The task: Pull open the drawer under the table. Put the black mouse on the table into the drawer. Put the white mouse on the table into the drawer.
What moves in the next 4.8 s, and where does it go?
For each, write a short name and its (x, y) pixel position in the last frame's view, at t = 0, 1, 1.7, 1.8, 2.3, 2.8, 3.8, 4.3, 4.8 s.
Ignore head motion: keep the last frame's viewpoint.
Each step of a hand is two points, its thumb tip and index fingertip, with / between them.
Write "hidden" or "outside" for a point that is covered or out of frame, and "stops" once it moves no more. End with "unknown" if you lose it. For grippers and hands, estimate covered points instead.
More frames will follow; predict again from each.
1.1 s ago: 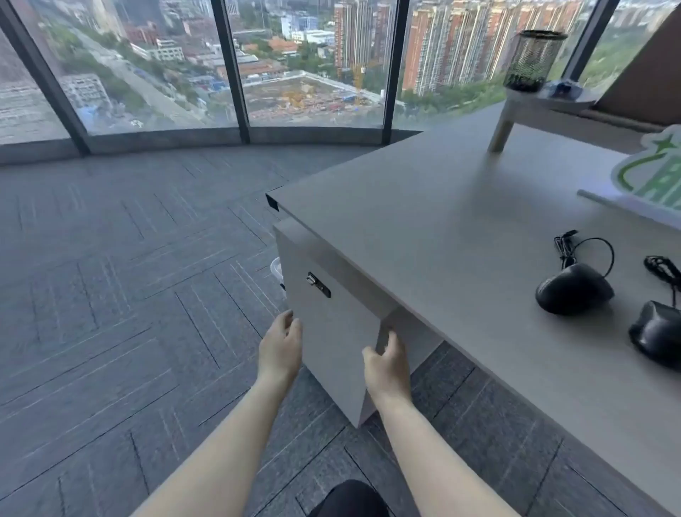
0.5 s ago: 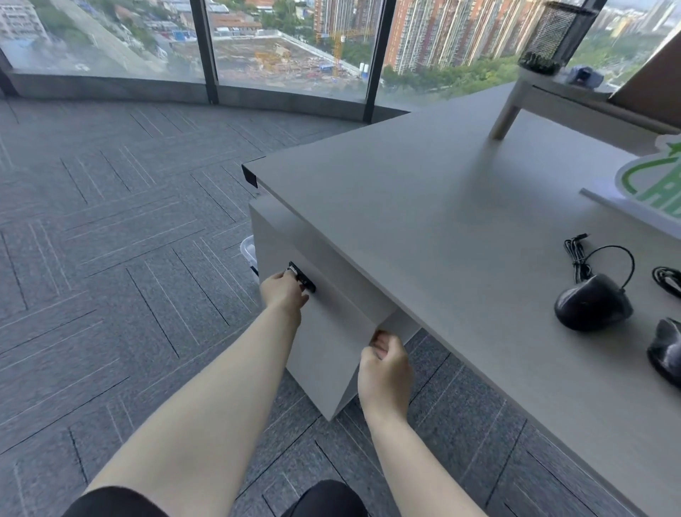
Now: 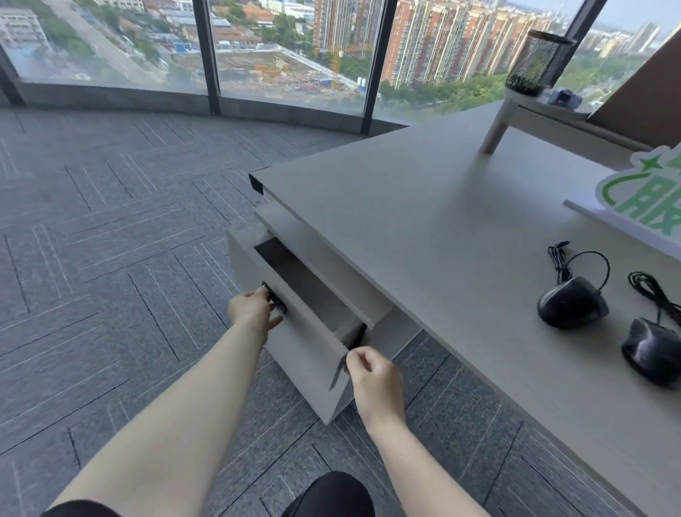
grey desk drawer: (298, 298) (232, 351) (241, 340) stops
black wired mouse: (572, 304) (572, 304) (572, 304) (585, 299) (591, 241) (325, 131) (224, 346) (204, 369) (204, 369)
black wired mouse: (653, 351) (653, 351) (653, 351) (652, 339) (664, 318) (473, 225) (272, 352) (277, 346) (277, 346)
left hand: (267, 292)/(269, 292) (71, 388)/(70, 379) (595, 317)/(573, 268) (606, 323)/(582, 265) (621, 266)/(583, 214) (351, 162)/(300, 88) (229, 343)/(214, 329) (553, 330)/(547, 307) outside
right hand: (351, 353)/(342, 366) (200, 485)/(186, 483) (640, 347)/(669, 310) (632, 343)/(652, 315) (657, 334)/(660, 307) (480, 239)/(477, 159) (276, 337)/(273, 327) outside/(672, 307) outside

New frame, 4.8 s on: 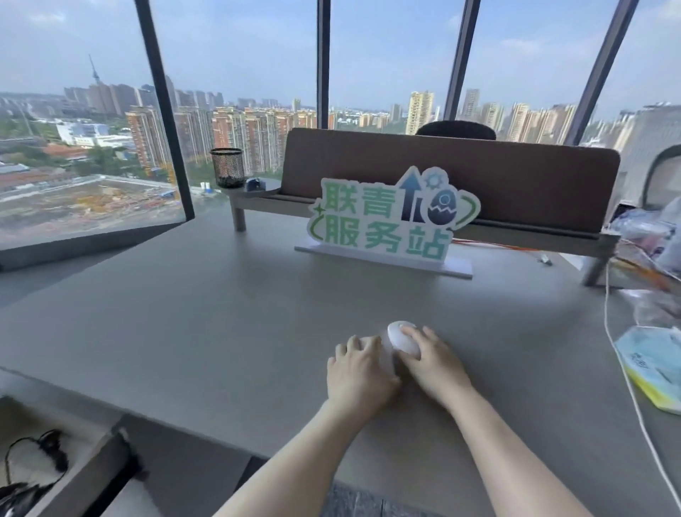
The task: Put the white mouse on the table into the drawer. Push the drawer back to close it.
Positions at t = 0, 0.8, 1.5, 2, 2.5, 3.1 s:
grey desk drawer: (53, 464) (53, 464) (53, 464) (53, 464) outside outside
white wireless mouse: (381, 357) outside outside outside stops
white wireless mouse: (404, 338) (5, 444) outside outside stops
left hand: (393, 370)/(378, 344) outside outside outside outside outside
right hand: (397, 352)/(402, 329) outside/(16, 422) outside outside outside outside

